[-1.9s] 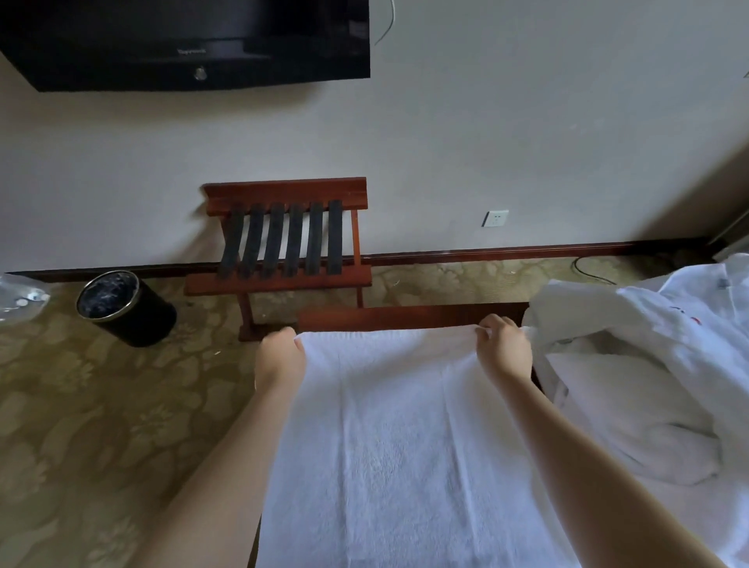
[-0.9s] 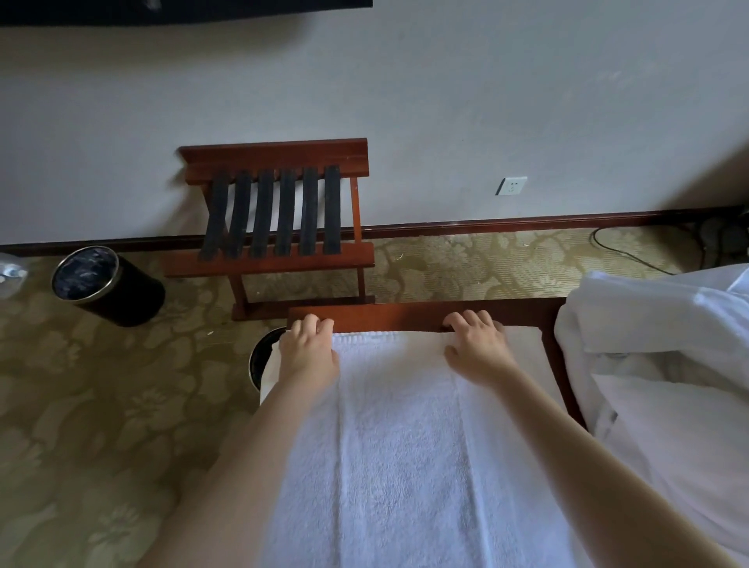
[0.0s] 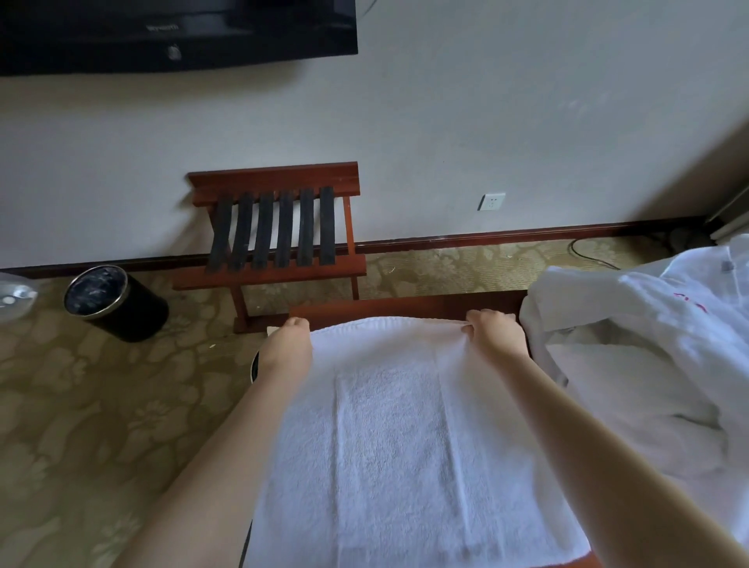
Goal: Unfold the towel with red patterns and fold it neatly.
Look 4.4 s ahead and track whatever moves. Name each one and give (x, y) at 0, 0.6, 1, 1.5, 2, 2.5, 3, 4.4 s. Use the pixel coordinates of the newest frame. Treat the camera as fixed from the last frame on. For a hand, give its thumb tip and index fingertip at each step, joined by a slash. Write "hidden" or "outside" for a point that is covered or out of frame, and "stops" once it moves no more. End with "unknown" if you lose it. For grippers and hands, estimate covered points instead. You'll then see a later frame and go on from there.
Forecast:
white towel with red flower logo: (404, 439) (405, 376) (415, 351) (418, 458) (403, 385) (399, 389) (393, 392) (392, 397)
left hand: (294, 339)/(296, 327) (283, 300)/(282, 281) (217, 283)/(222, 281) (129, 399)/(145, 395) (267, 299)/(265, 300) (279, 339)/(279, 346) (282, 427)/(282, 437) (394, 452)/(396, 440)
right hand: (469, 321)/(476, 330) (505, 272)/(511, 280) (579, 252)/(568, 259) (672, 320)/(653, 330) (516, 290)/(518, 296) (485, 355)/(489, 359) (478, 445)/(480, 447) (490, 455)/(490, 456)

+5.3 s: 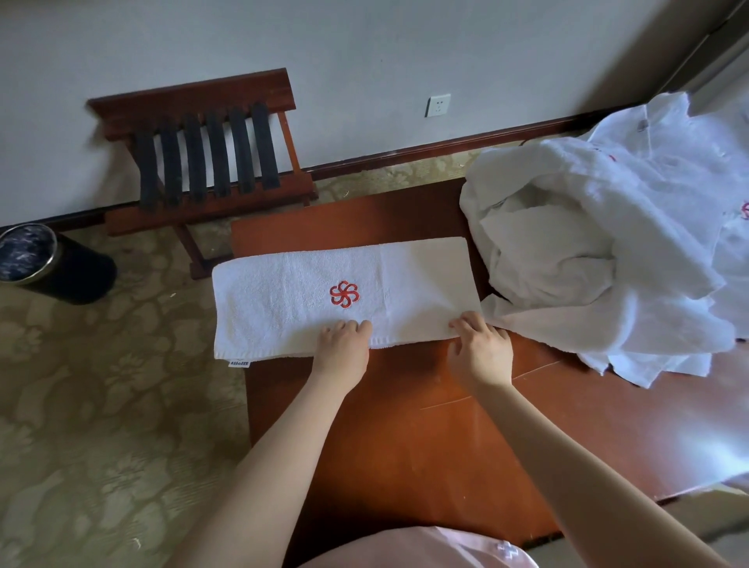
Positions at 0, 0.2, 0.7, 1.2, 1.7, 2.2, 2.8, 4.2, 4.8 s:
white towel with red flower logo: (346, 299) (347, 299) (352, 298) (353, 298) (350, 298) (385, 296) (382, 295) (543, 282) outside
left hand: (361, 339)/(361, 334) (359, 336)/(357, 334) (283, 326)/(261, 296) (249, 299)/(218, 296) (256, 295)/(262, 272) (327, 296)/(336, 279) (314, 292)/(319, 278) (514, 222)/(506, 164) outside
right hand: (464, 350)/(455, 335) (442, 334)/(429, 318) (333, 322)/(329, 295) (331, 313)/(330, 292) (358, 299)/(354, 277) (447, 288)/(461, 259) (442, 292)/(442, 260) (670, 250)/(699, 209) outside

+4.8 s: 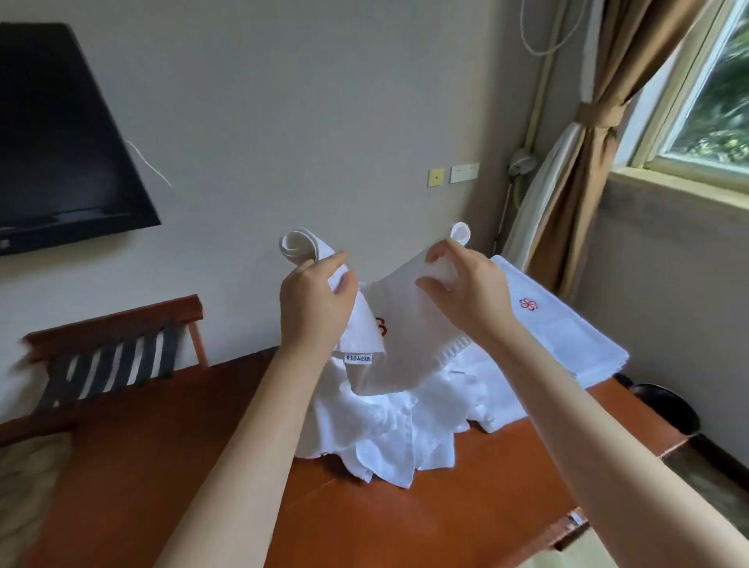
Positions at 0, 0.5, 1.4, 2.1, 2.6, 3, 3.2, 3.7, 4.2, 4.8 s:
white towel with red flower logo: (392, 331) (529, 314) (613, 288) (588, 272) (573, 293) (574, 298) (571, 301) (579, 301) (558, 295) (520, 315)
left hand: (345, 275)/(343, 256) (500, 268)/(493, 254) (595, 271)/(581, 258) (586, 289)/(567, 273) (594, 339)/(565, 344) (603, 355)/(573, 350) (607, 357)/(572, 354) (548, 261)/(518, 247) (510, 239)/(509, 239) (468, 271)/(464, 270)
right hand: (424, 278)/(432, 260) (541, 268)/(544, 253) (611, 254)/(599, 244) (584, 226)/(563, 224) (576, 241)/(556, 241) (578, 238)/(556, 240) (576, 244)/(553, 245) (570, 244)/(551, 226) (548, 242)/(561, 231) (501, 259)/(503, 256)

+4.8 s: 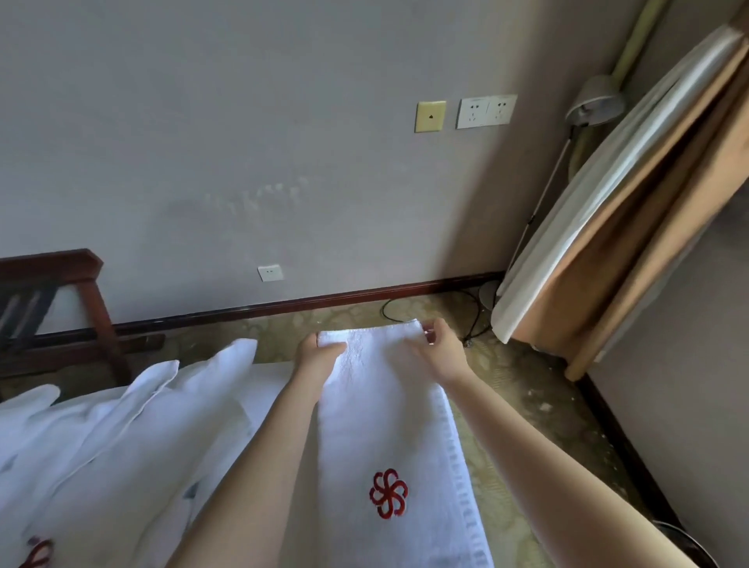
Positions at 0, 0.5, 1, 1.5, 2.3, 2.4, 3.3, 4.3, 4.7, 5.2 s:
white towel with red flower logo: (391, 474) (393, 475) (398, 493) (402, 494) (400, 495) (400, 495) (406, 465) stops
left hand: (343, 345)/(337, 341) (347, 336)/(332, 333) (349, 402)/(325, 406) (365, 480)/(325, 474) outside outside outside/(362, 529) outside outside outside
right hand: (408, 339)/(417, 333) (428, 350)/(436, 338) (420, 396)/(442, 377) (452, 472)/(472, 450) outside/(497, 543) outside/(499, 551) outside/(448, 538) outside outside outside

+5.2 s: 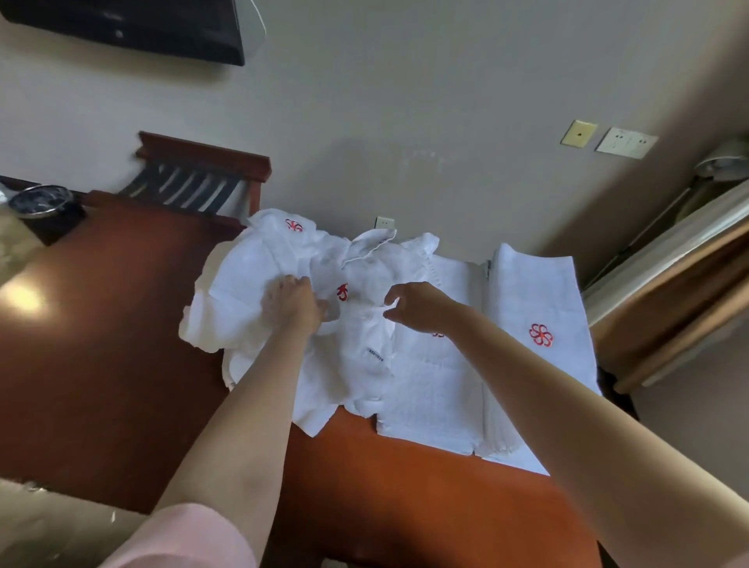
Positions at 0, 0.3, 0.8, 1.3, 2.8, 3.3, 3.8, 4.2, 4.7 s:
second white towel with red flower logo: (248, 287) (255, 282) (266, 271) (240, 260) (48, 249) (19, 289) (80, 311) (108, 307) (126, 310)
white towel with ribbed border: (360, 316) (360, 316) (360, 316) (360, 316) (360, 316) (360, 316) (218, 351) (199, 365) (323, 238)
left hand: (317, 302)/(303, 289) (305, 264)/(304, 271) (261, 197)/(269, 200) (174, 178)/(176, 158) outside outside (67, 327)/(111, 286) (80, 327)/(106, 298) (119, 302)/(134, 290)
right hand: (386, 310)/(386, 302) (376, 303)/(378, 288) (273, 256)/(282, 222) (222, 202)/(242, 202) (11, 251)/(36, 251) outside (128, 327)/(179, 283) (157, 320)/(194, 302) (238, 225)/(267, 205)

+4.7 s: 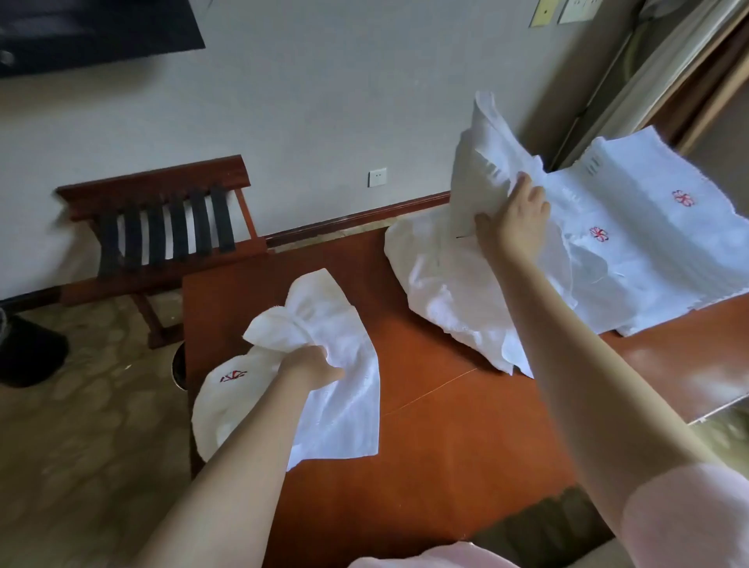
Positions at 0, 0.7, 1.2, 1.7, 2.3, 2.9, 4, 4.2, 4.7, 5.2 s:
second white towel with red flower logo: (302, 375) (301, 379) (303, 384) (307, 371) (315, 374) (304, 355) (282, 361) (287, 363) (292, 373) (273, 368)
white towel with ribbed border: (506, 199) (511, 233) stops
left hand: (341, 365)/(322, 348) (274, 357)/(263, 351) (283, 409)/(254, 379) (206, 346)/(210, 358) (234, 424)/(235, 431) (258, 351)/(253, 361) (281, 427)/(243, 390) (274, 436)/(258, 419) (321, 436)/(309, 425) (280, 355)/(280, 368)
right hand: (489, 218)/(514, 183) (338, 322)/(340, 303) (295, 359)/(306, 362) (372, 292)/(372, 305) (299, 415)/(330, 359) (292, 398)/(325, 339) (320, 392)/(337, 347) (303, 447)/(299, 401) (334, 353)/(334, 364) (351, 363)/(346, 333)

